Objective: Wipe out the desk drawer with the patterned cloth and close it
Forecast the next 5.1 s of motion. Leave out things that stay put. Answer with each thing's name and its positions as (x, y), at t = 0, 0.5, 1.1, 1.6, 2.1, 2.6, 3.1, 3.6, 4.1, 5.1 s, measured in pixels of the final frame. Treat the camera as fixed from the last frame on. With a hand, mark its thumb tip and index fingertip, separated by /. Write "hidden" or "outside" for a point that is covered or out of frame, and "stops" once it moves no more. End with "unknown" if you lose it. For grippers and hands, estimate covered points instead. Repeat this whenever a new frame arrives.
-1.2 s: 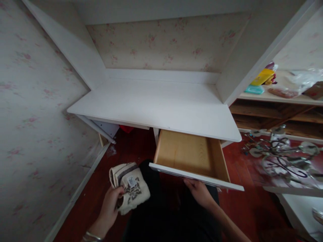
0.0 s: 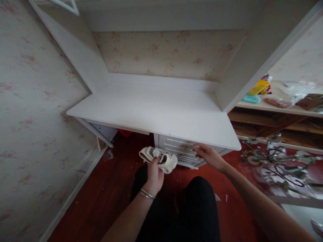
cream patterned cloth: (159, 159) (166, 142) (201, 148) (199, 155) (168, 147) (198, 147) (200, 154) (171, 150) (180, 145) (178, 152)
left hand: (161, 157)/(158, 151) (176, 141)/(172, 137) (207, 143)/(209, 142) (202, 150)/(204, 149) (172, 144)/(171, 141) (202, 145)/(201, 141) (202, 150)/(206, 149) (176, 148)/(174, 146) (185, 144)/(183, 139) (182, 149)/(180, 147)
right hand: (197, 148)/(194, 144) (230, 134)/(235, 136) stops

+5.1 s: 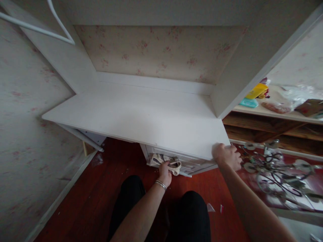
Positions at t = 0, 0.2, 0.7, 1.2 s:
cream patterned cloth: (166, 163) (159, 160) (125, 144) (164, 126)
left hand: (170, 160)/(169, 158) (163, 159)/(161, 155) (137, 148)/(131, 140) (166, 141)/(170, 129)

